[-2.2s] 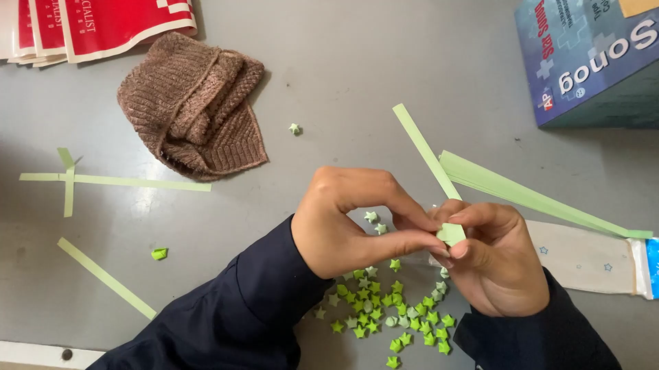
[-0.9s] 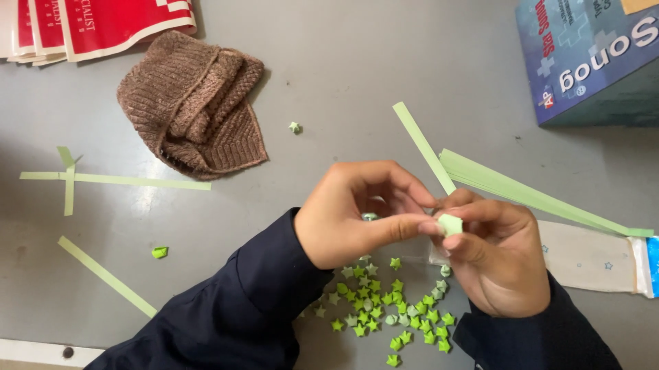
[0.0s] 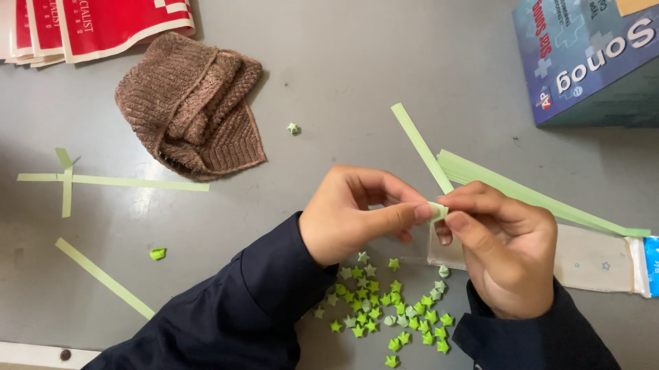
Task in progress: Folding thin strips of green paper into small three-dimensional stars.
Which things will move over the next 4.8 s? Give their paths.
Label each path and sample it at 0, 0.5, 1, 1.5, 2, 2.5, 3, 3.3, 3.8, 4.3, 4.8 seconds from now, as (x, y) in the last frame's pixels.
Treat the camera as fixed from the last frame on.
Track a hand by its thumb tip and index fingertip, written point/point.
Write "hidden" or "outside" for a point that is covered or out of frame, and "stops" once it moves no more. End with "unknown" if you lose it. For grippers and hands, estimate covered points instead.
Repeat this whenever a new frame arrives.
pale green paper star: (437, 212) (429, 213) (427, 224) (423, 225) (428, 221) (430, 217) (433, 214) (435, 212) (443, 216) (441, 207) (436, 204)
left hand: (430, 210)/(423, 216) (435, 233)/(443, 189) (432, 239)/(438, 216) (427, 234)/(436, 218) (431, 233)/(441, 216) (439, 226)/(442, 215) (436, 221)/(438, 214) (435, 215)/(442, 206) (436, 217)/(442, 215) (435, 209)/(435, 203) (425, 192)/(427, 191)
right hand: (452, 217)/(445, 204) (445, 217)/(437, 222) (442, 224)/(434, 224) (438, 223)/(434, 226) (444, 222)/(442, 225) (447, 222)/(443, 228) (449, 221)/(445, 228) (445, 215)/(442, 219) (448, 215)/(447, 220) (447, 215)/(441, 213) (442, 196)/(447, 197)

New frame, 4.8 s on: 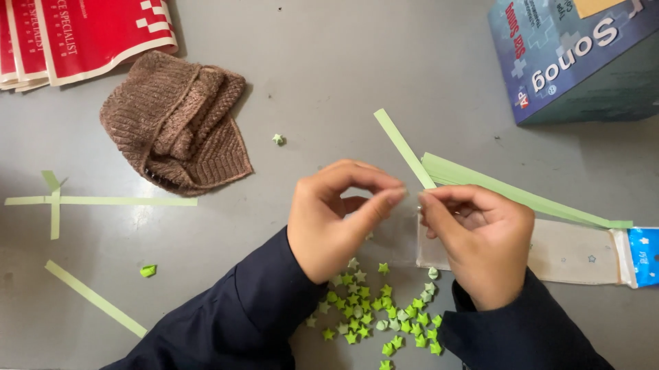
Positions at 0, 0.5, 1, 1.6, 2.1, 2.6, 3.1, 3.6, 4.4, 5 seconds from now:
pale green paper star: (411, 203) (406, 201) (408, 205) (419, 205) (417, 207) (416, 209) (413, 220) (422, 220) (422, 225) (427, 224)
left hand: (398, 192)/(400, 191) (403, 198)/(395, 180) (407, 206)/(403, 186) (399, 200)/(403, 204) (396, 198)/(401, 205) (391, 200)/(398, 208) (390, 206)/(395, 216) (401, 212)/(404, 217) (400, 213)/(401, 220) (406, 221)/(412, 221)
right hand: (420, 196)/(425, 196) (400, 206)/(412, 191) (401, 211)/(411, 196) (416, 214)/(424, 196) (414, 215)/(421, 194) (410, 219)/(419, 199) (406, 234)/(414, 203) (410, 236)/(424, 214) (409, 242)/(423, 221) (414, 242)/(426, 215)

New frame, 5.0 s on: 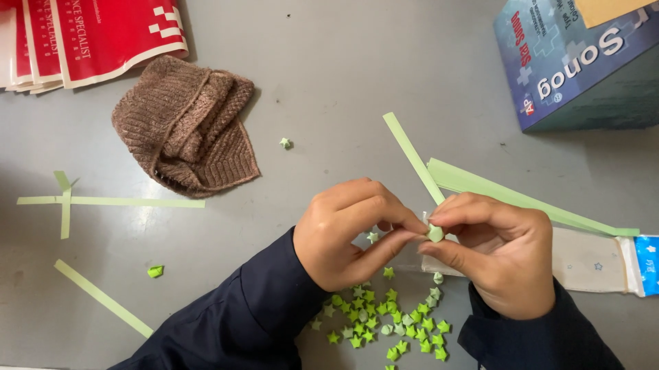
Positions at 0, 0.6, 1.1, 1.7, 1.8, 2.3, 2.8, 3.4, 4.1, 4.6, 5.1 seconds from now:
pale green paper star: (435, 233) (432, 234) (436, 233) (433, 235) (432, 235) (430, 233) (405, 204) (356, 185) (354, 188) hidden hidden
pale green paper strip: (423, 173) (423, 173) (423, 173) (423, 173) (423, 173) (423, 173) (423, 173) (421, 183) (414, 162) (392, 168) (399, 144)
pale green paper strip: hidden hidden hidden hidden hidden hidden hidden (421, 184) (416, 163) (393, 169) (404, 145)
left hand: (415, 230)/(421, 231) (416, 228)/(413, 231) (411, 228)/(415, 227) (416, 235)/(421, 234) (415, 233)/(419, 234) (414, 228)/(416, 229) (411, 211)/(408, 201) (348, 194)/(354, 175) (436, 237)/(422, 227) (411, 200)/(401, 200) (395, 193)/(410, 196)
right hand: (421, 250)/(434, 224) (415, 248)/(432, 229) (428, 249)/(434, 225) (422, 256)/(434, 233) (420, 256)/(432, 232) (417, 250)/(432, 229) (423, 220)/(439, 185) (446, 212)/(447, 190) (438, 210)/(452, 206) (409, 236)/(403, 231) (408, 240)/(393, 235)

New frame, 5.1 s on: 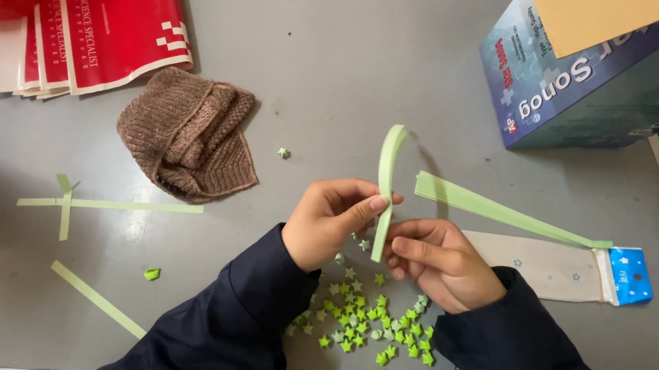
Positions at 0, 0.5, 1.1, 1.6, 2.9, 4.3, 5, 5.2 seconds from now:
pale green paper strip: (388, 154) (424, 183) (425, 200) (290, 180) (302, 207) (365, 182) (378, 184) (386, 182)
pale green paper strip: (392, 154) (428, 183) (435, 203) (468, 209) (477, 213) stops
left hand: (384, 199)/(398, 202) (398, 220)/(403, 203) (391, 223)/(393, 209) (369, 186)/(363, 160) (386, 205)/(391, 194) (380, 197)/(387, 202) (376, 195)/(386, 216) (380, 199)/(384, 202)
right hand: (397, 244)/(382, 240) (387, 241)/(380, 244) (384, 242)/(378, 247) (409, 219)/(406, 210) (415, 214)/(390, 221) (435, 202)/(424, 201) (424, 214)/(417, 207) (426, 216)/(419, 208)

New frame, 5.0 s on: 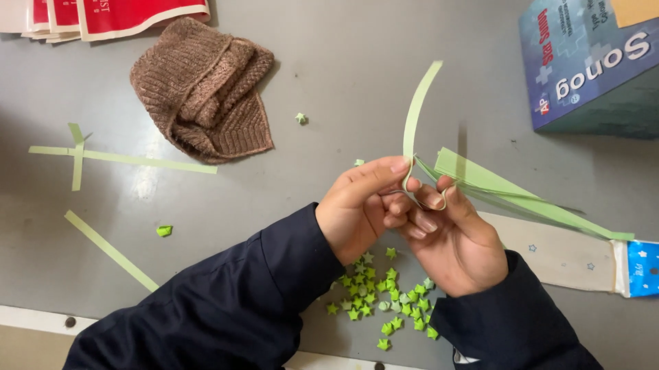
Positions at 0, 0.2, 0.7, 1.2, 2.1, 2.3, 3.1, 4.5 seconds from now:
pale green paper strip: (409, 152) (416, 151) (454, 163) (484, 188) (484, 176) (474, 171) (490, 206) (451, 195)
left hand: (403, 165)/(412, 188) (406, 170)/(409, 174) (418, 185)/(418, 177) (427, 194)/(421, 185) (423, 184)/(418, 181) (421, 186)/(419, 184) (424, 182)/(407, 163) (419, 196)/(418, 201)
right hand: (450, 190)/(443, 181) (451, 191)/(445, 183) (429, 191)/(432, 177) (424, 193)/(428, 189) (430, 192)/(439, 190) (427, 193)/(433, 180) (431, 194)/(440, 185) (432, 195)/(439, 187)

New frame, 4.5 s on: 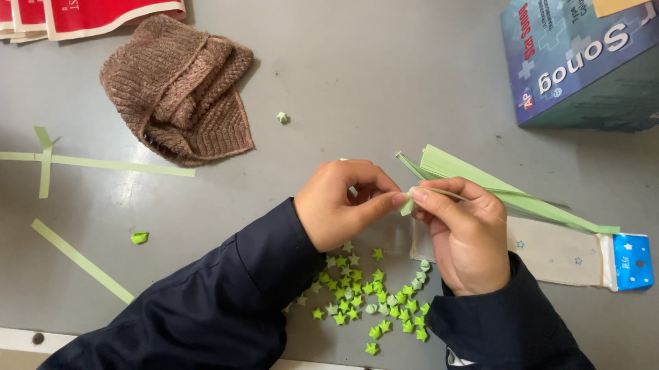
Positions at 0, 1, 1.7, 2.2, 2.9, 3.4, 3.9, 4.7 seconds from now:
pale green paper strip: (432, 192) (433, 163) (398, 157) (392, 160) (402, 157) (403, 156) (392, 154) (405, 153)
left hand: (400, 195)/(399, 200) (396, 209)/(398, 205) (387, 191)/(388, 188) (385, 183)/(386, 186) (381, 205)/(393, 175) (379, 203)/(393, 179) (385, 180)/(388, 181) (389, 185)/(392, 187)
right hand: (414, 193)/(421, 185) (413, 197)/(422, 180) (402, 201)/(406, 187) (394, 205)/(397, 193) (396, 200)/(400, 190) (395, 202)/(400, 192) (392, 207)/(395, 196) (405, 196)/(409, 182)

